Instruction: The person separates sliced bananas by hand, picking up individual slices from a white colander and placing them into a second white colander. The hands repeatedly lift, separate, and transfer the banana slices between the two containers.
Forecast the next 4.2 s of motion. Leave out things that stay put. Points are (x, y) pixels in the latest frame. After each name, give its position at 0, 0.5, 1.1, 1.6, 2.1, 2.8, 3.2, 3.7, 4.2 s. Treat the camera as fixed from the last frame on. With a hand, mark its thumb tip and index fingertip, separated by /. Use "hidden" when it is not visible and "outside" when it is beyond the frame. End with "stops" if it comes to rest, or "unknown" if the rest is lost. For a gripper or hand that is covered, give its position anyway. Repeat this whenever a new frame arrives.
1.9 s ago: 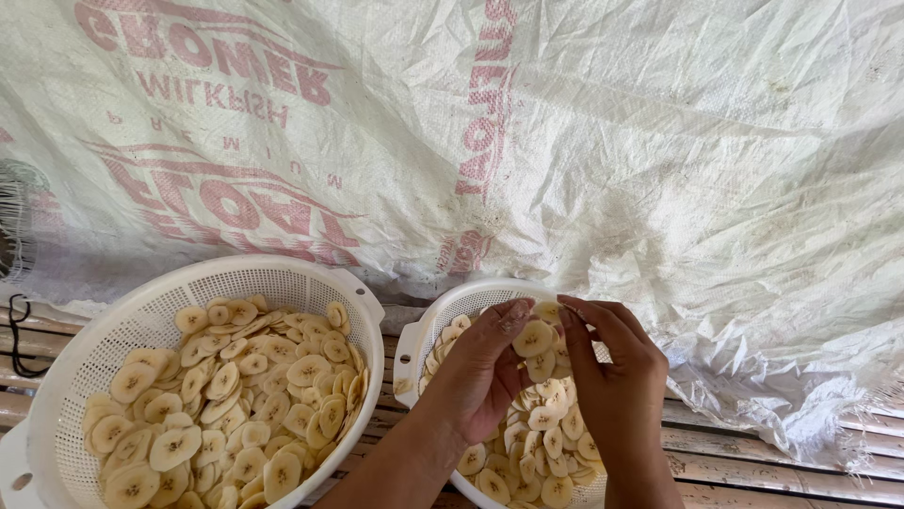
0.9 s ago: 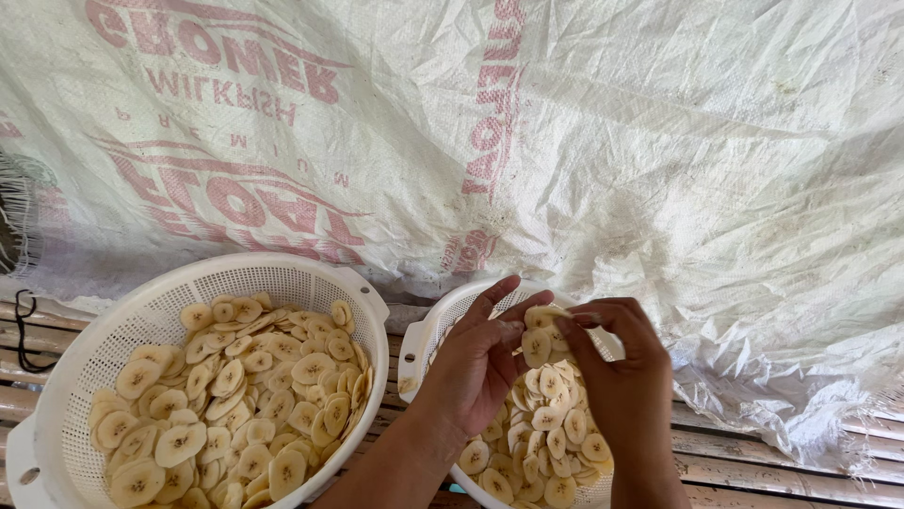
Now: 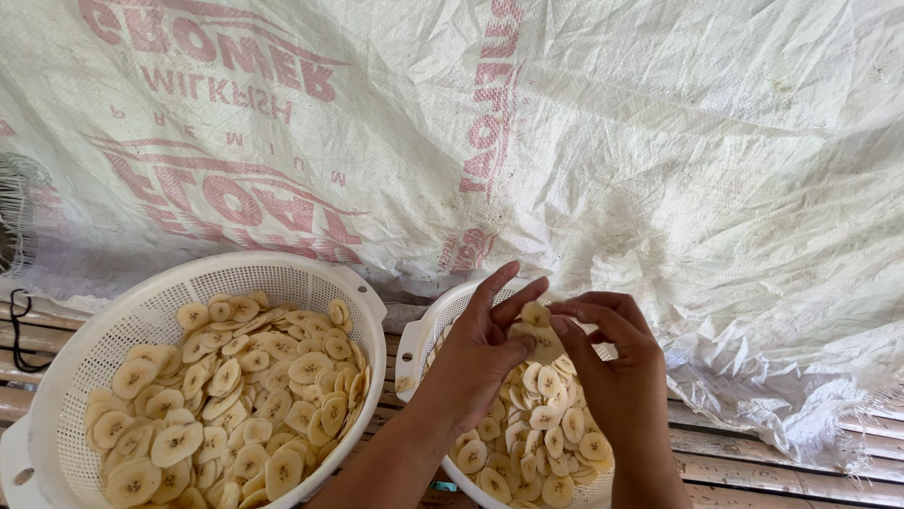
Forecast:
bunch of banana slices: (535, 335) (499, 327) (528, 335) (524, 320) (515, 299) (527, 311) (522, 306) (517, 300) (504, 288)
left hand: (533, 342)/(519, 269) (492, 328)/(492, 269) (526, 355)/(514, 272) (514, 335)/(497, 257) (511, 310)/(515, 281) (512, 309)/(525, 299) (518, 312)/(522, 303) (511, 309)/(516, 297) (495, 296)/(493, 289)
right hand: (560, 324)/(559, 308) (617, 320)/(609, 314) (543, 338)/(536, 322) (537, 342)/(548, 312) (590, 327)/(585, 318) (561, 339)/(571, 323) (564, 337)/(568, 318) (564, 343)/(569, 320) (576, 337)/(583, 328)

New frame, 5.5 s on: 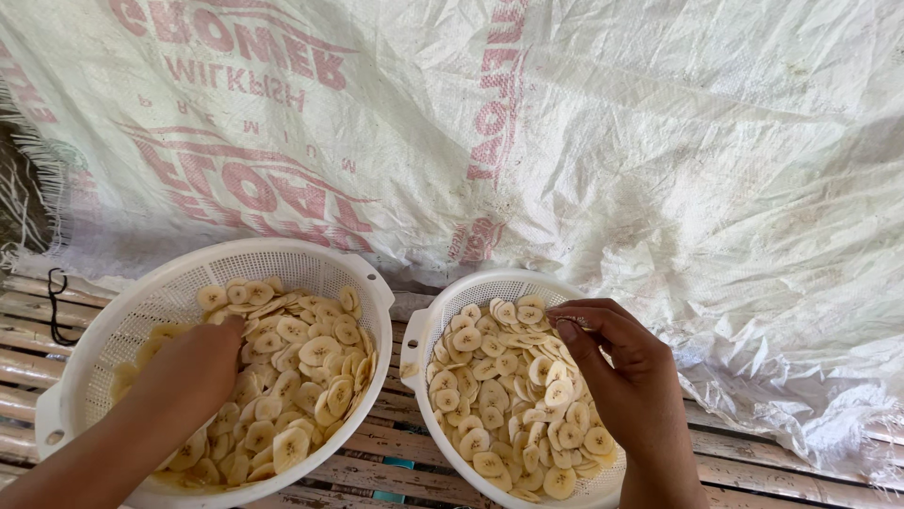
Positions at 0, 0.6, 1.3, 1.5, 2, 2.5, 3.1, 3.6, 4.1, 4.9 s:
bunch of banana slices: (243, 336) (381, 315) (507, 333) (496, 308) (516, 323) (505, 317) (513, 322) (501, 323) (513, 332) (498, 310)
left hand: (224, 354)/(233, 335) (376, 316)/(391, 293) (507, 322)/(515, 312) (484, 290)/(498, 284) (516, 308)/(522, 297) (510, 311)/(515, 299) (523, 320)/(525, 311) (526, 329)/(529, 320) (539, 355)/(545, 322) (488, 307)/(508, 280)
right hand: (565, 330)/(553, 315) (533, 350)/(531, 314) (596, 333)/(589, 308) (576, 338)/(569, 330) (545, 336)/(544, 315) (554, 332)/(557, 297) (562, 335)/(562, 317) (575, 333)/(573, 312) (568, 340)/(569, 331) (535, 359)/(532, 325)

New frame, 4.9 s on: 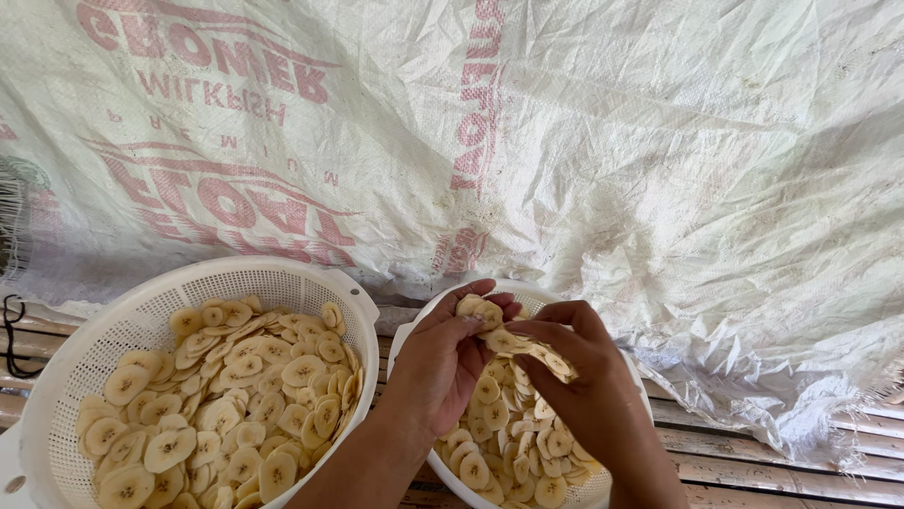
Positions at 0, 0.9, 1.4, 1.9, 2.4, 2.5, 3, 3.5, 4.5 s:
bunch of banana slices: (483, 318) (490, 316) (491, 327) (490, 331) (497, 330) (500, 327) (489, 315) (521, 340) (525, 347)
left hand: (473, 316)/(491, 287) (508, 327)/(506, 290) (515, 331)/(512, 303) (523, 335)/(515, 304) (484, 325)/(499, 288) (489, 325)/(501, 285) (480, 311)/(481, 271) (517, 334)/(530, 302) (512, 327)/(538, 317)
right hand: (523, 365)/(518, 331) (564, 328)/(558, 304) (544, 343)/(545, 325) (538, 355)/(538, 320) (544, 342)/(539, 325) (522, 359)/(520, 323) (523, 364)/(529, 349) (536, 353)/(531, 314) (535, 358)/(536, 330)

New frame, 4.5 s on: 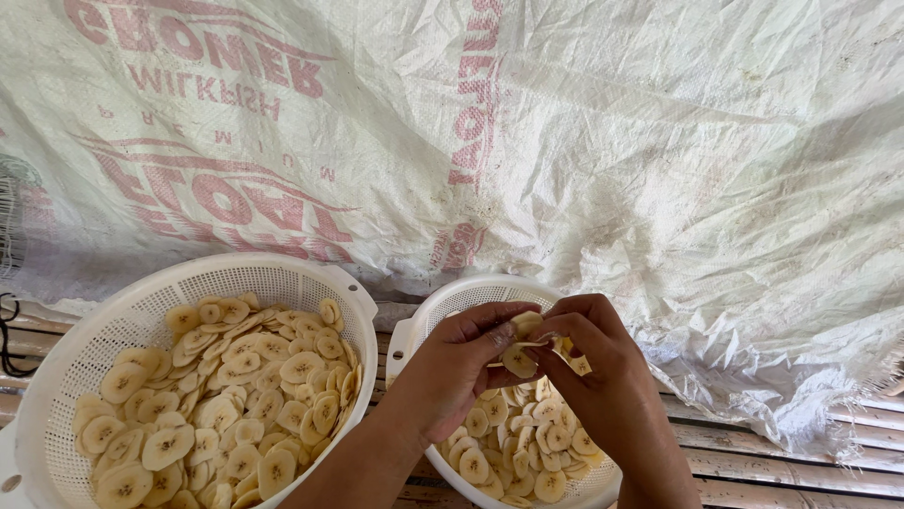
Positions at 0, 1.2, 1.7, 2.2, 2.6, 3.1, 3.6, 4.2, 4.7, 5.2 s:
bunch of banana slices: (523, 344) (512, 340) (505, 332) (508, 332) (507, 311) (528, 327) (486, 335) hidden hidden hidden
bunch of banana slices: hidden hidden hidden hidden hidden hidden hidden hidden (269, 338) (273, 318)
left hand: (510, 323)/(536, 312) (501, 322)/(521, 318) (492, 315)/(508, 311) (496, 310)/(514, 320) (489, 303)/(496, 309) (516, 323)/(518, 319) (456, 291)/(494, 289) (297, 313)/(278, 298) (293, 358)/(259, 324) (282, 331)/(272, 318)
right hand: (533, 354)/(534, 326) (527, 348)/(535, 329) (554, 330)/(545, 313) (520, 364)/(530, 340) (552, 334)/(559, 335) (548, 336)/(541, 317) (500, 363)/(492, 338) (556, 321)/(548, 306) (564, 320)/(556, 303) (556, 328)/(546, 312)

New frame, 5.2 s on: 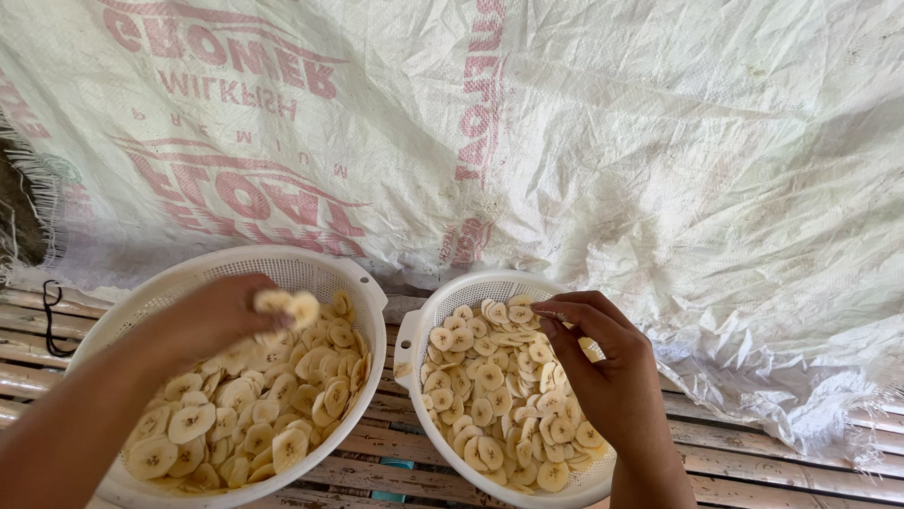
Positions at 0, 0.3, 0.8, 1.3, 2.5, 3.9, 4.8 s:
bunch of banana slices: (287, 308) (335, 289) (482, 286) (491, 305) (487, 299) (517, 321) (511, 309)
left hand: (294, 320)/(287, 308) (344, 282)/(360, 256) (478, 287)/(486, 278) (509, 315)/(497, 290) (505, 307)/(498, 284) (501, 298)/(531, 294) (489, 292)/(517, 279)
right hand: (548, 325)/(539, 309) (516, 343)/(508, 313) (537, 331)/(543, 299) (547, 330)/(540, 299) (535, 330)/(544, 322) (533, 332)/(532, 289) (529, 343)/(541, 333)

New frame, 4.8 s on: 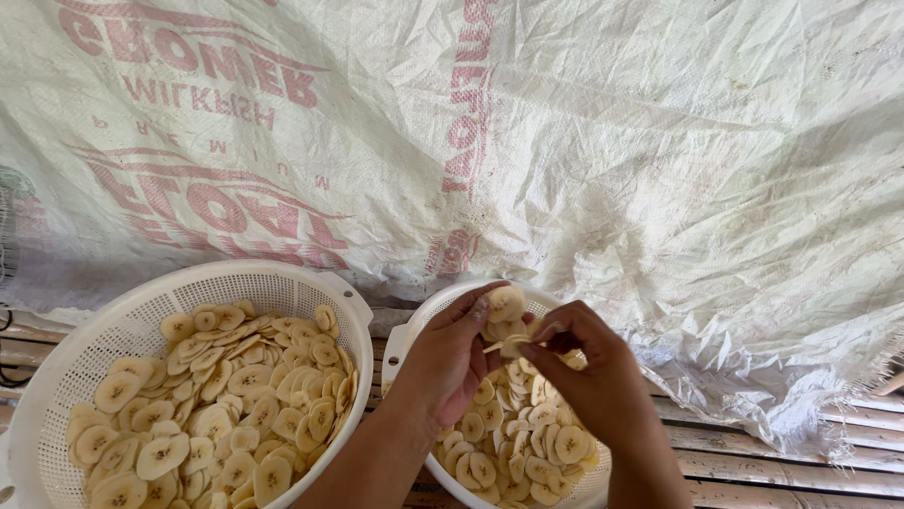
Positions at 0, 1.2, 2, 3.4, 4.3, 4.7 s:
bunch of banana slices: (504, 317) (480, 293) (501, 304) (493, 302) (509, 309) (508, 317)
left hand: (482, 300)/(508, 286) (506, 314)/(497, 279) (518, 328)/(516, 275) (485, 310)/(495, 273) (513, 322)/(518, 292) (513, 317)/(520, 309)
right hand: (523, 350)/(535, 340) (564, 335)/(562, 317) (558, 335)/(545, 331) (546, 339)/(543, 319) (571, 315)/(566, 301) (556, 323)/(550, 304)

